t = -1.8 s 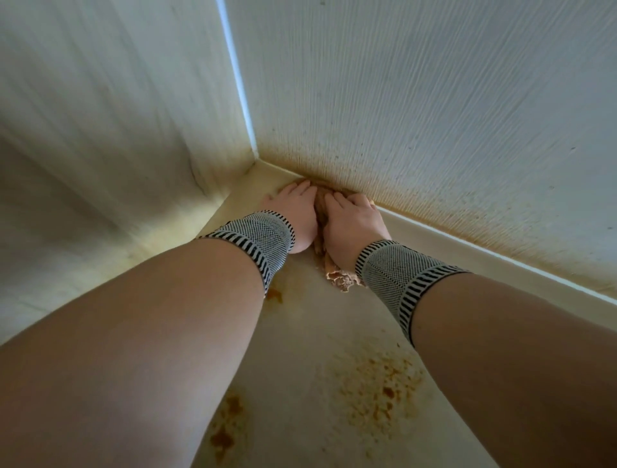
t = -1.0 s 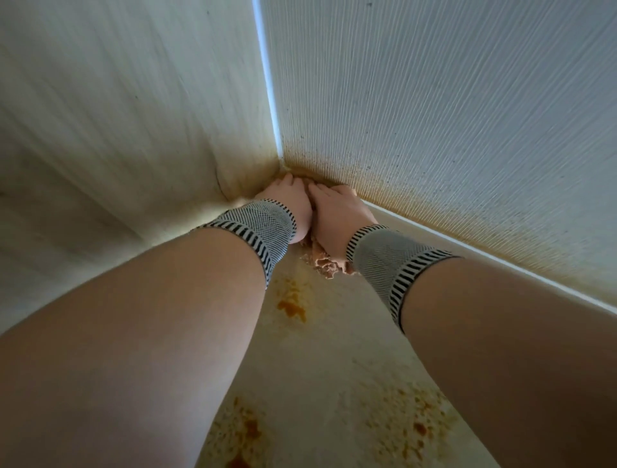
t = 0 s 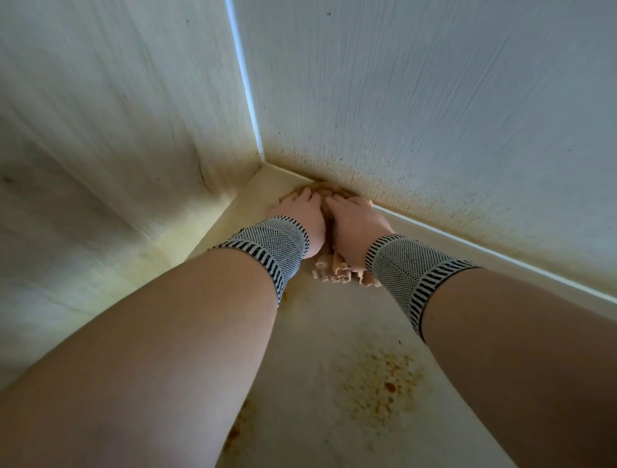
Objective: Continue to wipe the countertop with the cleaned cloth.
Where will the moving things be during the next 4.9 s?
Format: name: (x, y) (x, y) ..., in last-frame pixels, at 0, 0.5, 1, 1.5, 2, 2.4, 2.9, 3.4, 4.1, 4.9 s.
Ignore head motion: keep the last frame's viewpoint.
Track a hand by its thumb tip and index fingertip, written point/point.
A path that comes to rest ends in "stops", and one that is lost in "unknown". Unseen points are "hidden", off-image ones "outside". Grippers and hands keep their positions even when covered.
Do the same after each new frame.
brown cleaning cloth: (330, 236) (440, 287) (475, 317) (305, 237) (241, 175) (229, 179) (247, 154) (200, 212) (247, 163) (111, 314)
left hand: (313, 222)/(316, 187) (421, 269)/(430, 228) (425, 295)/(448, 256) (226, 261)/(231, 209) (225, 208)/(213, 152) (264, 204)/(283, 176) (259, 191)/(266, 158) (214, 251)/(217, 214) (255, 196)/(260, 160) (116, 349)/(134, 299)
right hand: (330, 229)/(325, 189) (442, 279)/(433, 240) (477, 318)/(470, 270) (324, 220)/(316, 201) (239, 183)/(238, 170) (298, 195)/(283, 192) (302, 208)/(289, 195) (285, 240)/(269, 220) (295, 220)/(279, 185) (239, 307)/(203, 260)

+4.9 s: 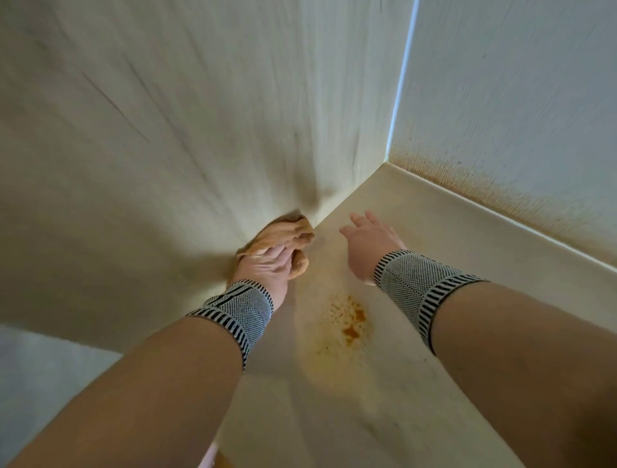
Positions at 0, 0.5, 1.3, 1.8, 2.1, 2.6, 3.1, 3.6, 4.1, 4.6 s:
brown cleaning cloth: (280, 241) (216, 328) (232, 346) (214, 363) (237, 347) (300, 283) (356, 229) (376, 203) (345, 239) (282, 302)
left hand: (280, 264)/(292, 237) (225, 354)/(241, 309) (244, 349)/(254, 306) (212, 373)/(218, 347) (234, 351)/(234, 306) (299, 288)/(302, 245) (354, 233)/(357, 195) (378, 209)/(382, 174) (347, 238)/(345, 208) (284, 303)/(281, 267)
right hand: (368, 253)/(343, 218) (320, 321)/(298, 291) (270, 329)/(261, 327) (233, 356)/(237, 351) (251, 344)/(245, 310) (310, 279)/(304, 245) (366, 229)/(361, 199) (387, 210)/(385, 181) (357, 239)/(350, 207) (298, 298)/(286, 257)

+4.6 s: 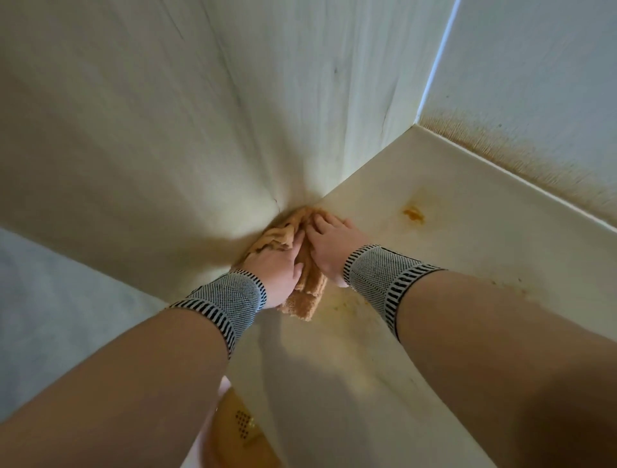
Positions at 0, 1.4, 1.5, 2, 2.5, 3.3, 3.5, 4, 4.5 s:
brown cleaning cloth: (300, 259) (275, 353) (292, 369) (336, 400) (348, 412) (476, 465) (361, 411) (395, 379) (407, 364)
left hand: (302, 258)/(300, 223) (259, 345)/(263, 322) (280, 360)/(277, 341) (329, 377)/(323, 340) (306, 388)/(328, 331) (313, 398)/(345, 346) (323, 385)/(332, 336) (328, 353)/(316, 291) (317, 336)/(319, 285)
right hand: (315, 256)/(306, 214) (261, 366)/(268, 311) (284, 376)/(284, 324) (311, 418)/(329, 355) (322, 416)/(336, 361) (440, 436)/(507, 423) (333, 406)/(357, 353) (362, 364)/(396, 323) (371, 343)/(408, 312)

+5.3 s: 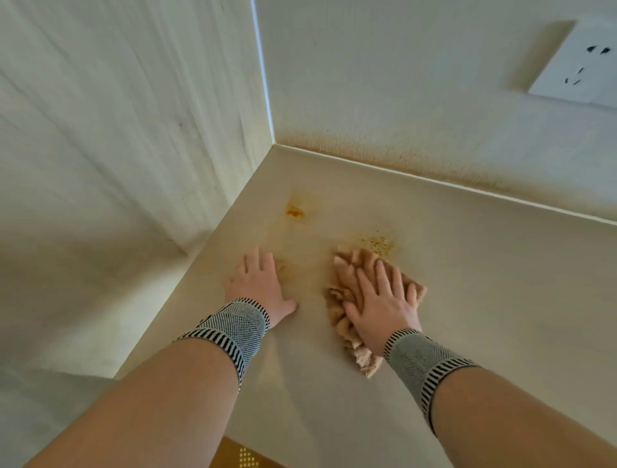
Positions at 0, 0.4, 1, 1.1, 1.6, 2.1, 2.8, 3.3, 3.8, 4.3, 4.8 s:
brown cleaning cloth: (368, 301) (326, 285) (319, 266) (360, 254) (335, 242) (305, 232) (311, 214) (323, 254) (270, 286) (336, 243) (337, 247)
left hand: (297, 300)/(266, 247) (295, 299)/(260, 239) (302, 280)/(265, 226) (302, 275)/(263, 221) (292, 269)/(261, 223) (277, 250)/(258, 224) (251, 179)/(251, 179) (254, 272)/(244, 284) (199, 270)/(208, 272) (223, 286)/(218, 267) (211, 296)/(216, 259)
right hand: (345, 297)/(361, 263) (307, 279)/(307, 247) (310, 263)/(303, 236) (346, 248)/(350, 222) (325, 239)/(321, 213) (325, 197)/(317, 190) (362, 207)/(357, 201) (396, 232)/(404, 238) (281, 256)/(285, 247) (309, 252)/(329, 226) (304, 254)/(323, 227)

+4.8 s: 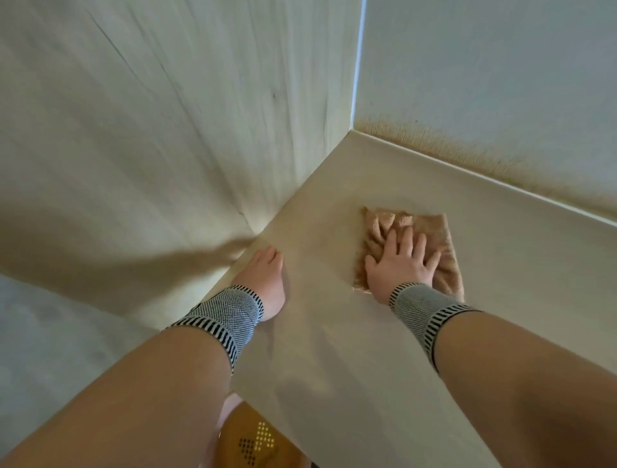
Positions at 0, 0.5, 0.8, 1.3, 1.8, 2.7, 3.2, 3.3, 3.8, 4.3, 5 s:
brown cleaning cloth: (407, 253) (360, 280) (368, 257) (362, 184) (367, 173) (341, 220) (364, 176) (368, 166) (402, 179) (401, 182) (346, 195)
left hand: (268, 278)/(277, 242) (323, 250)/(332, 241) (339, 238)/(343, 218) (338, 172)/(335, 156) (365, 160)/(363, 143) (337, 211)/(336, 186) (361, 163)/(360, 144) (366, 156)/(365, 138) (401, 167)/(396, 147) (400, 172)/(403, 153) (341, 185)/(340, 165)
right hand: (369, 254)/(393, 228) (328, 274)/(336, 241) (343, 247)/(351, 219) (369, 181)/(372, 180) (366, 169)/(376, 153) (343, 210)/(349, 195) (367, 168)/(374, 153) (371, 159)/(376, 145) (408, 173)/(412, 157) (407, 175)/(413, 162) (348, 190)/(356, 173)

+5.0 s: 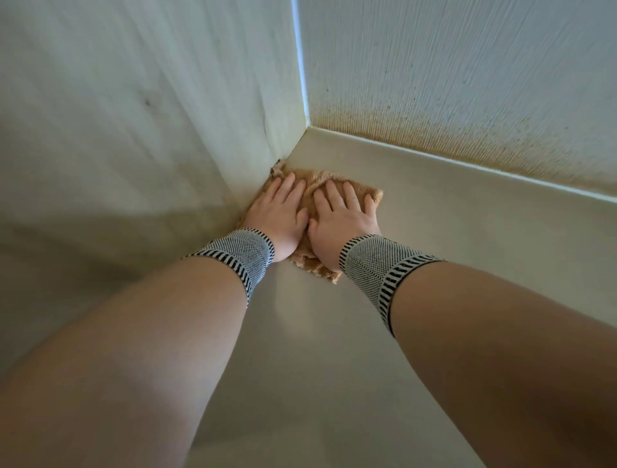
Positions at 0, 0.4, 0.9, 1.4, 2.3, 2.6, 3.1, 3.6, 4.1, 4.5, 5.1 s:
brown cleaning cloth: (310, 217) (261, 304) (187, 460) outside (384, 223) (393, 187) (456, 220) (419, 306) (314, 437) outside outside
left hand: (302, 205)/(298, 177) (253, 291)/(250, 254) (178, 442)/(177, 382) outside/(272, 430) (383, 211)/(374, 179) (390, 175)/(380, 148) (456, 209)/(447, 177) (416, 294)/(409, 252) (308, 425)/(304, 363) outside outside/(443, 413)
right hand: (311, 213)/(319, 185) (259, 304)/(271, 263) outside/(198, 403) outside/(297, 460) (394, 217)/(397, 188) (404, 177)/(404, 156) (469, 217)/(472, 188) (429, 309)/(437, 266) (320, 453)/(334, 381) outside outside/(484, 439)

